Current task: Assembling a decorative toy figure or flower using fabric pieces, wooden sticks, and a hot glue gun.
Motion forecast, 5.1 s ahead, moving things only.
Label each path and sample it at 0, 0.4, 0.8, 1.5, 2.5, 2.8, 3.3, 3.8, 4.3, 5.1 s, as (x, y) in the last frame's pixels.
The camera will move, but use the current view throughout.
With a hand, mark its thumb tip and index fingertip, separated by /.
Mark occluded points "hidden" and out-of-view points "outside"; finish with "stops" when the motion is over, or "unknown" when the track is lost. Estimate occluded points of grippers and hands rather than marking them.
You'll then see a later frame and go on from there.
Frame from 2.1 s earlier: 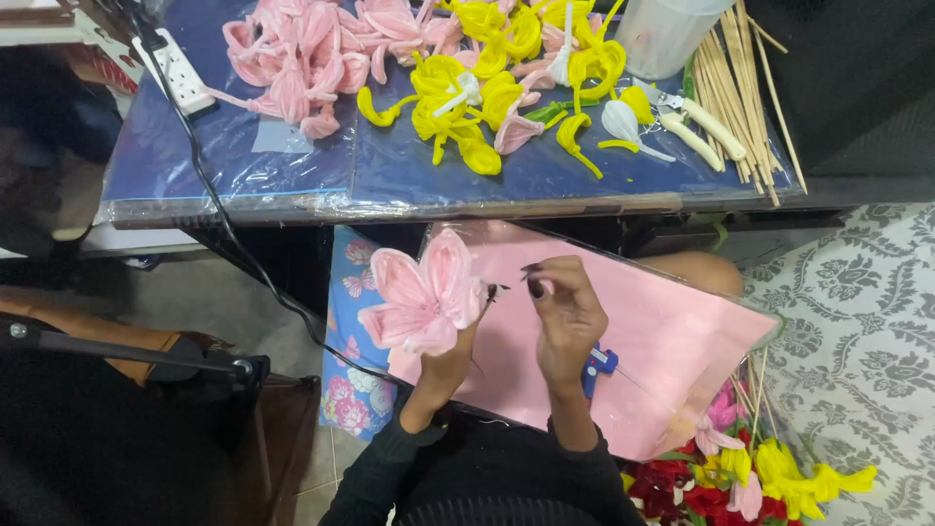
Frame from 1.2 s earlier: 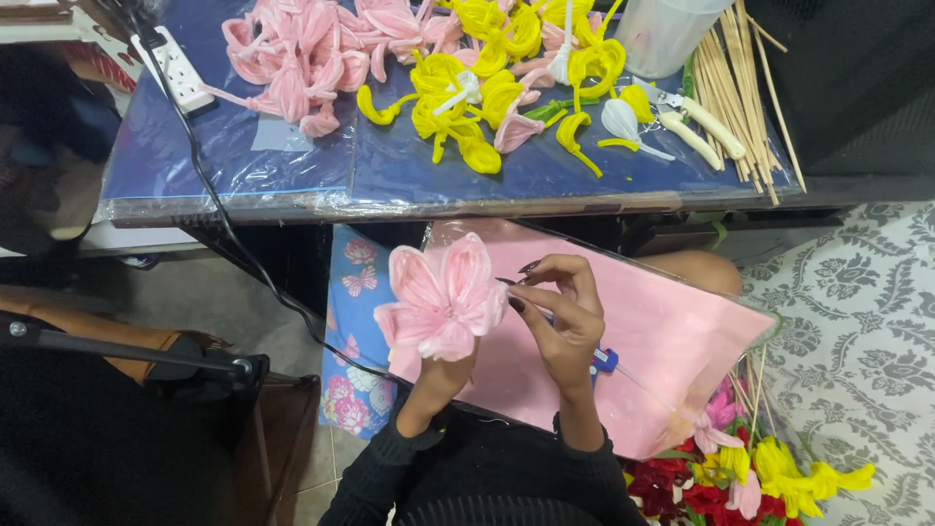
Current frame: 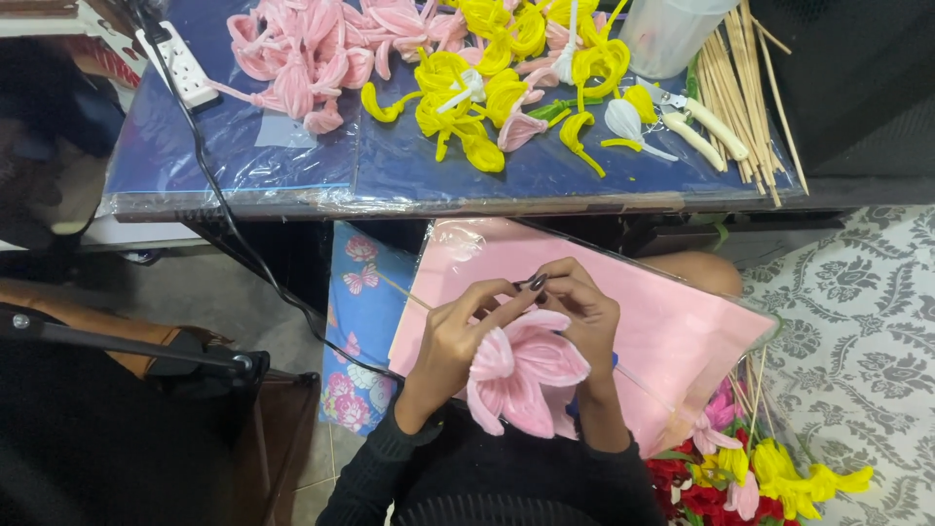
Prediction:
pink fabric flower on a wooden stick: (522, 368) (525, 345) (515, 318) (507, 318) (528, 327) (528, 328) (528, 330) (527, 329) (531, 319) (533, 316)
blue hot glue gun: (612, 361) (612, 361) (612, 361) (660, 376) (598, 377) (598, 377) (600, 377) (600, 376) (690, 334) (639, 282)
left hand: (522, 313)/(530, 296) (522, 304)/(518, 304) (497, 292)/(502, 284) (495, 290)/(496, 278) (523, 299)/(522, 297) (524, 299)/(523, 297) (528, 300)/(525, 297) (524, 300)/(525, 296) (510, 300)/(511, 295) (522, 315)/(517, 306)
right hand: (533, 295)/(530, 296) (549, 329)/(537, 315) (609, 392)/(584, 389) (630, 387)/(660, 344) (581, 397)/(588, 361) (582, 400)/(595, 361) (585, 402)/(604, 366) (584, 404)/(603, 367) (684, 350)/(656, 357) (611, 295)/(651, 229)

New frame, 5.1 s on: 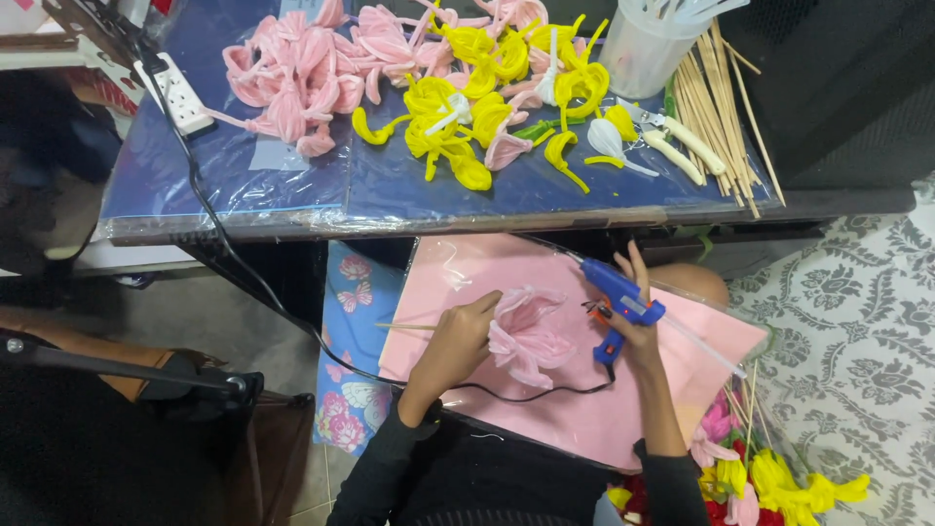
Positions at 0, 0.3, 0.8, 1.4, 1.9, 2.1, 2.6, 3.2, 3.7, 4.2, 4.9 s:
pink fabric flower on a wooden stick: (524, 333) (523, 334) (512, 349) (521, 321) (511, 306) (509, 310) (519, 342) (482, 310) (483, 307) (494, 319) (510, 358)
blue hot glue gun: (619, 298) (613, 290) (554, 271) (539, 377) (524, 374) stops
pink plastic-wrapped board: (571, 349) (572, 353) (559, 331) (552, 333) stops
left hand: (513, 332)/(508, 323) (514, 334)/(506, 326) (507, 340)/(495, 335) (487, 323)/(486, 331) (484, 338)/(483, 344) (482, 341)/(479, 347) (487, 350)/(483, 354) (489, 340)/(481, 344) (495, 339)/(486, 343) (500, 345)/(489, 347) (505, 344)/(484, 351)
right hand: (600, 311)/(637, 245) (595, 303)/(605, 262) (533, 285)/(541, 240) (540, 378)/(531, 376) (533, 345)/(534, 331) (529, 347)/(530, 341) (539, 352)/(539, 354) (568, 344)/(568, 341) (560, 343)/(561, 337) (571, 345)/(574, 339) (527, 351)/(517, 350)

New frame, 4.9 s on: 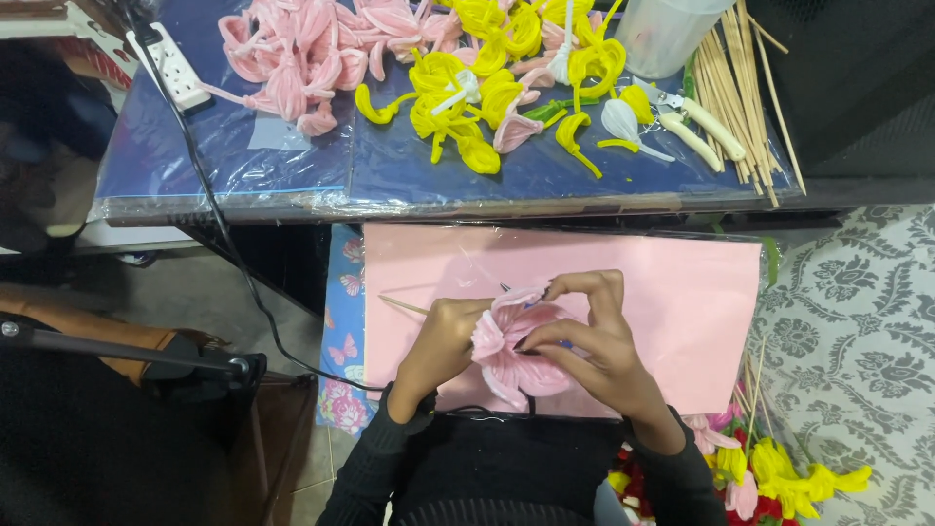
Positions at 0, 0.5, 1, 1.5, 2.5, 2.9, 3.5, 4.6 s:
pink fabric flower on a wooden stick: (516, 346) (520, 352) (524, 355) (516, 321) (538, 362) stops
left hand: (511, 331)/(489, 337) (526, 333)/(492, 345) (529, 336)/(496, 349) (485, 303)/(481, 321) (523, 300)/(524, 315) (529, 303)/(523, 316) (527, 307)/(522, 318) (527, 311)/(523, 325)
right hand: (535, 340)/(524, 340) (523, 332)/(518, 330) (515, 342)/(522, 331) (570, 420)/(556, 360) (546, 346)/(536, 343) (538, 342)/(534, 339) (552, 342)/(544, 338) (548, 347)/(542, 344)

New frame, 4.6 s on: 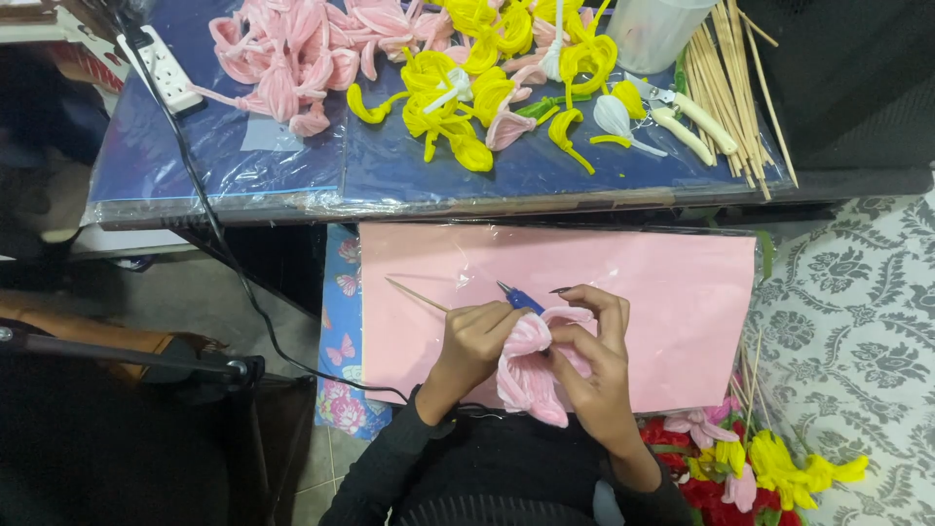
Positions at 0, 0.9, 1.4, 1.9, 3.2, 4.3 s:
pink fabric flower on a wooden stick: (536, 362) (538, 366) (538, 363) (538, 366) (585, 387) (603, 310)
left hand: (524, 308)/(520, 322) (532, 311)/(526, 324) (529, 312)/(518, 333) (539, 316)/(522, 330) (599, 333)/(580, 341) (618, 279)/(598, 285)
right hand: (545, 343)/(539, 341) (542, 343)/(538, 345) (539, 337)/(534, 339) (537, 340)/(533, 341) (588, 365)/(588, 356) (620, 304)/(620, 297)

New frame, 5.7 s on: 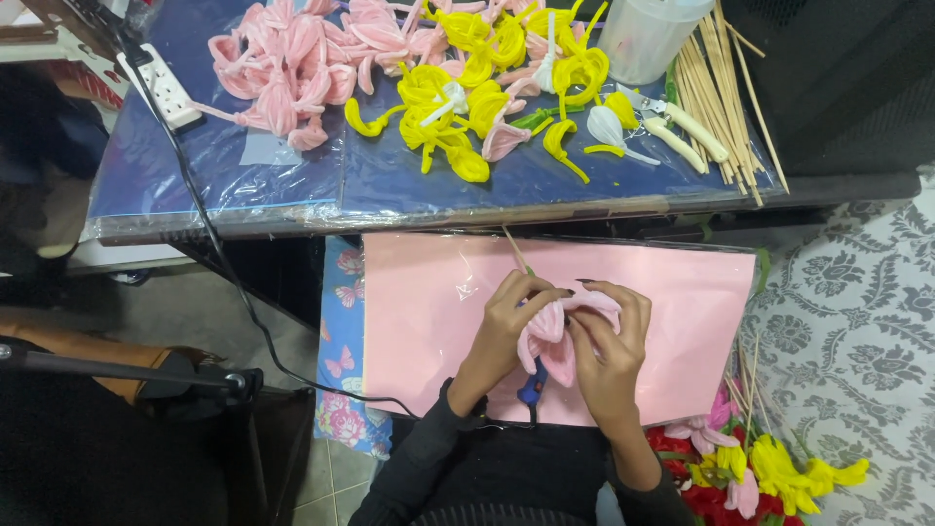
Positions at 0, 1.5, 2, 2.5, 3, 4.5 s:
pink fabric flower on a wooden stick: (558, 330) (546, 331) (599, 377) (596, 382) (571, 365) (536, 373)
left hand: (567, 311)/(566, 295) (523, 338)/(509, 353) (566, 388)/(556, 389) (566, 396)/(555, 402) (534, 353)/(520, 359) (528, 325)/(532, 320)
right hand: (571, 310)/(570, 316) (673, 310)/(677, 318) (594, 331)/(549, 300) (583, 341)/(568, 327) (664, 363)/(620, 345) (631, 361)/(604, 325)

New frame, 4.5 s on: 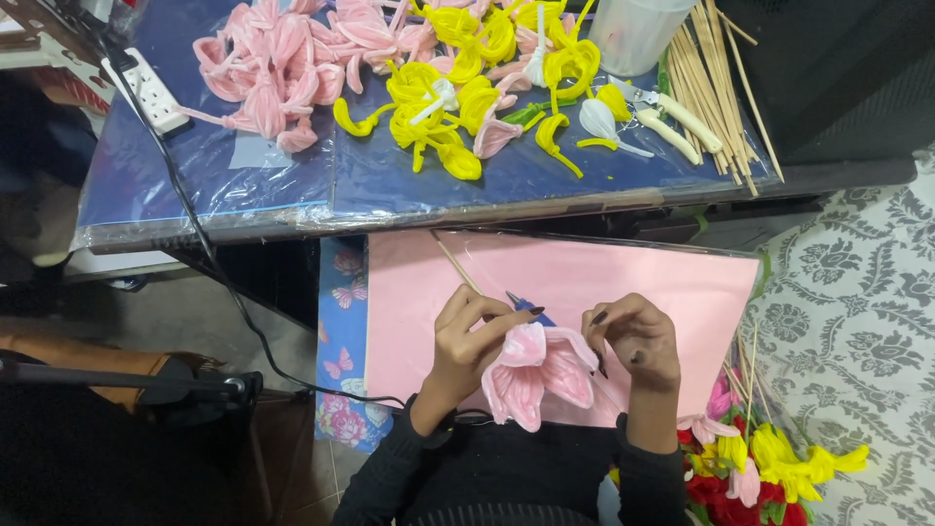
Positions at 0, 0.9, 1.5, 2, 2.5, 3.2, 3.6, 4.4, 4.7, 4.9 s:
pink fabric flower on a wooden stick: (536, 371) (556, 378) (539, 387) (540, 382) (534, 371) (681, 249) (687, 251) (617, 309) (600, 325) (614, 321)
left hand: (526, 323)/(531, 318) (535, 328)/(541, 328) (558, 339)/(535, 274) (544, 340)/(516, 262) (548, 344)/(518, 266) (550, 333)/(544, 293) (549, 335)/(549, 303) (548, 329)/(545, 288) (559, 343)/(546, 279) (548, 340)/(542, 304)
right hand: (632, 356)/(604, 321) (573, 372)/(534, 334) (542, 366)/(522, 336) (542, 356)/(523, 328) (539, 318)/(530, 305) (623, 254)/(627, 260) (622, 251)/(623, 263) (620, 281)/(638, 276) (623, 300)/(641, 293) (634, 302)/(651, 295)

